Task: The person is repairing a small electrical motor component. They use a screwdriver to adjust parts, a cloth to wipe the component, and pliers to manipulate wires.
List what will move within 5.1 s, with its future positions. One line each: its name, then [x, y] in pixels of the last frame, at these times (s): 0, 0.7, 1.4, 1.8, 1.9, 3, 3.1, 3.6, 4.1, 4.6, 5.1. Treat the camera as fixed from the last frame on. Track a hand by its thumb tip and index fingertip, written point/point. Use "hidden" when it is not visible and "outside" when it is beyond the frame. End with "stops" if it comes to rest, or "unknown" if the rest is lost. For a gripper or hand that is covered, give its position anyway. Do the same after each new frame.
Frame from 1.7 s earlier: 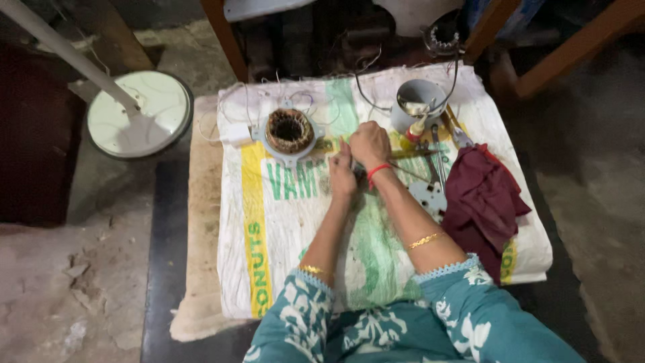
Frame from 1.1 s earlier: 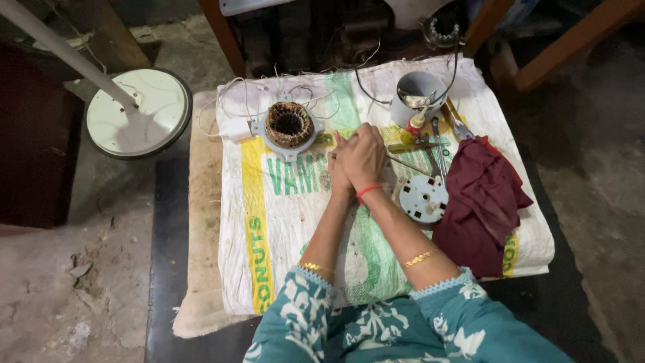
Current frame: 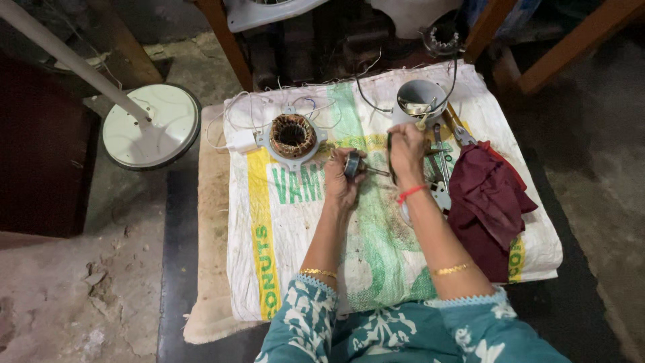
green sandpaper piece: [391, 157] hidden hidden hidden hidden hidden hidden hidden hidden [368, 157] [364, 171]
left hand: [333, 149]/[350, 150] [340, 146]/[361, 142] [338, 150]/[352, 151] [339, 152]/[357, 155] [342, 147]/[362, 157] [345, 149]/[351, 152] [346, 143]/[356, 161] [350, 146]/[362, 161] [347, 145]/[358, 159] [330, 148]/[351, 150] [330, 147]/[356, 151]
right hand: [398, 137]/[390, 136] [344, 137]/[354, 141] [359, 136]/[368, 140] [357, 131]/[364, 137] [347, 147]/[366, 145] [360, 144]/[368, 144] [365, 144]/[371, 145] [367, 146]/[376, 148] [360, 146]/[373, 145] [367, 136]/[369, 144] [372, 147]/[378, 150]

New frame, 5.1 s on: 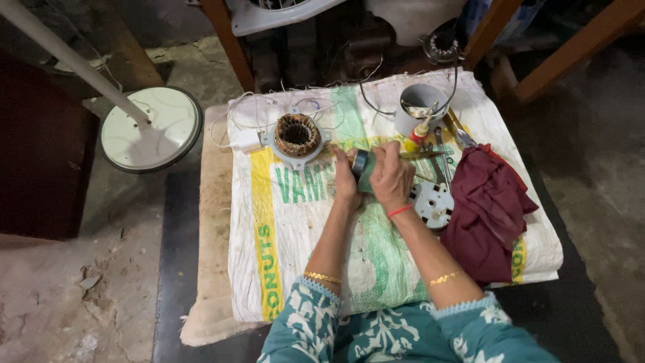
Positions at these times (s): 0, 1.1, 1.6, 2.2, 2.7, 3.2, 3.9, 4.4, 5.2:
green sandpaper piece: [368, 173] [350, 157] [356, 167] [358, 165] [357, 165] [364, 175] hidden hidden hidden
left hand: [333, 150]/[359, 154] [340, 144]/[361, 142] [344, 144]/[364, 142] [343, 144]/[362, 142] [344, 146]/[363, 150] [343, 143]/[361, 157] [348, 153]/[357, 140] [347, 145]/[365, 156] [354, 152]/[368, 161]
right hand: [376, 150]/[381, 153] [353, 147]/[358, 143] [352, 140]/[365, 137] [352, 138]/[359, 141] [354, 141]/[367, 144] [374, 149]/[372, 158] [347, 153]/[366, 148] [352, 153]/[363, 149] [362, 147]/[370, 145]

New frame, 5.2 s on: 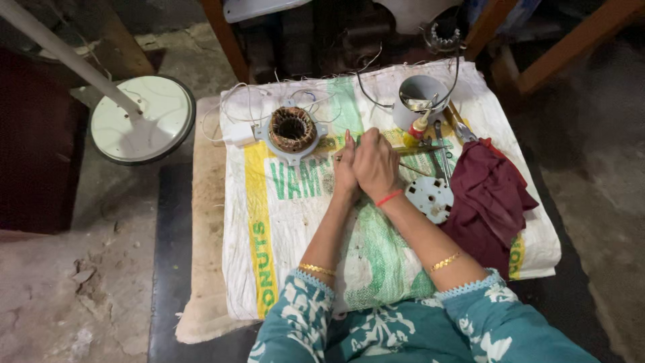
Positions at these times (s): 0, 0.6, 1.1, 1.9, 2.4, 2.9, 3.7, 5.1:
metal motor rotor with shaft: hidden [357, 164] [348, 154] [347, 167] [350, 158] [351, 158] [359, 160] [360, 160]
green sandpaper piece: hidden [370, 161] [383, 159] [387, 172] [390, 180] [390, 178] [357, 136] [365, 141]
left hand: [350, 144]/[365, 153] [335, 142]/[356, 145] [333, 138]/[356, 144] [339, 146]/[345, 147] [370, 160]/[357, 148] [365, 169]/[354, 143] [375, 169]/[366, 146] [372, 171]/[366, 151]
right hand: [359, 139]/[367, 137] [374, 132]/[374, 138] [400, 132]/[393, 143] [350, 140]/[353, 142] [388, 159]/[389, 147] [382, 175]/[382, 166] [361, 146]/[357, 140] [366, 152]/[364, 150]

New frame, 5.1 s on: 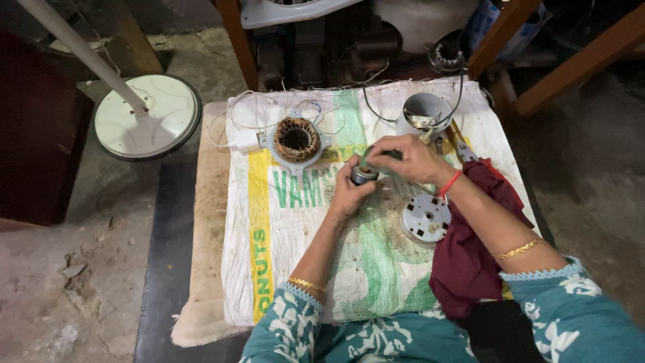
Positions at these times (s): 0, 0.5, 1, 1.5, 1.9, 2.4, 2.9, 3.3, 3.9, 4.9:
green sandpaper piece: [371, 156] [383, 154] [372, 150] [387, 152] [388, 156] [372, 156] [372, 157] [371, 160] [382, 151] [378, 156]
right hand: [371, 167]/[369, 165] [372, 161]/[368, 152] [364, 150]/[372, 146] [378, 157]/[381, 153] [377, 159]/[371, 155] [383, 158]/[378, 156] [372, 160]/[373, 159] [373, 159]/[376, 157] [378, 156]/[372, 144] [366, 154]/[367, 152]

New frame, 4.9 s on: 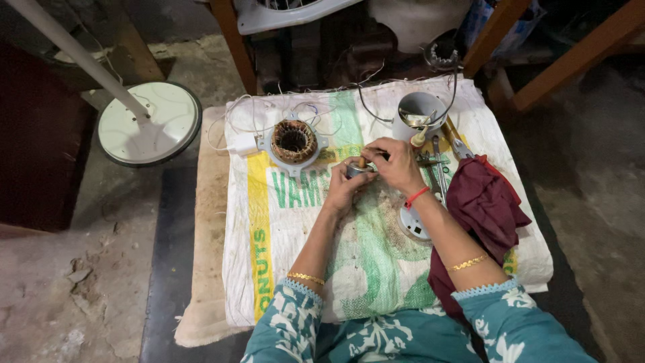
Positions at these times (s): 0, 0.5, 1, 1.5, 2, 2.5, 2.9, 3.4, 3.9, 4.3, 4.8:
green sandpaper piece: [376, 154] [369, 152] [366, 152] [372, 153] [380, 165] [385, 151] [377, 154] [377, 153] [391, 167] [396, 157] [381, 154]
right hand: [364, 152]/[364, 151] [362, 151]/[371, 151] [362, 152]/[371, 154] [361, 155]/[370, 157] [380, 166]/[376, 166] [373, 152]/[374, 148] [373, 154]/[369, 150] [369, 155]/[366, 154] [390, 165]/[388, 149] [398, 151]/[397, 145] [369, 156]/[373, 153]

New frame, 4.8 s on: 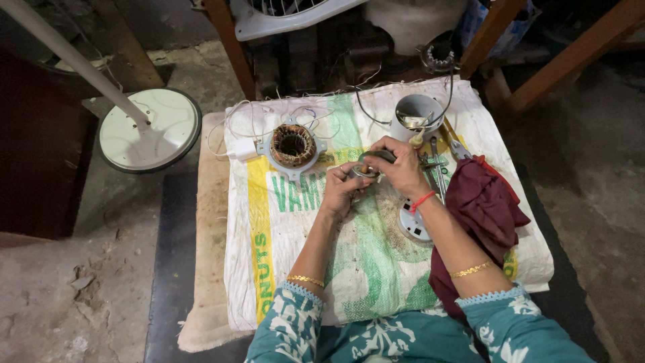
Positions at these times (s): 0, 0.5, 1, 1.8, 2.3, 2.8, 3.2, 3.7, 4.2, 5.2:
green sandpaper piece: [378, 157] [368, 157] [382, 163] [372, 155] [374, 163] [376, 170] [377, 177] [378, 180] hidden hidden
right hand: [366, 160]/[370, 157] [361, 156]/[377, 160] [374, 163]/[367, 153] [365, 150]/[365, 145] [364, 168]/[365, 162] [371, 164]/[369, 160] [382, 174]/[384, 166] [373, 176]/[377, 170] [376, 171]/[380, 168] [379, 171]/[383, 169]

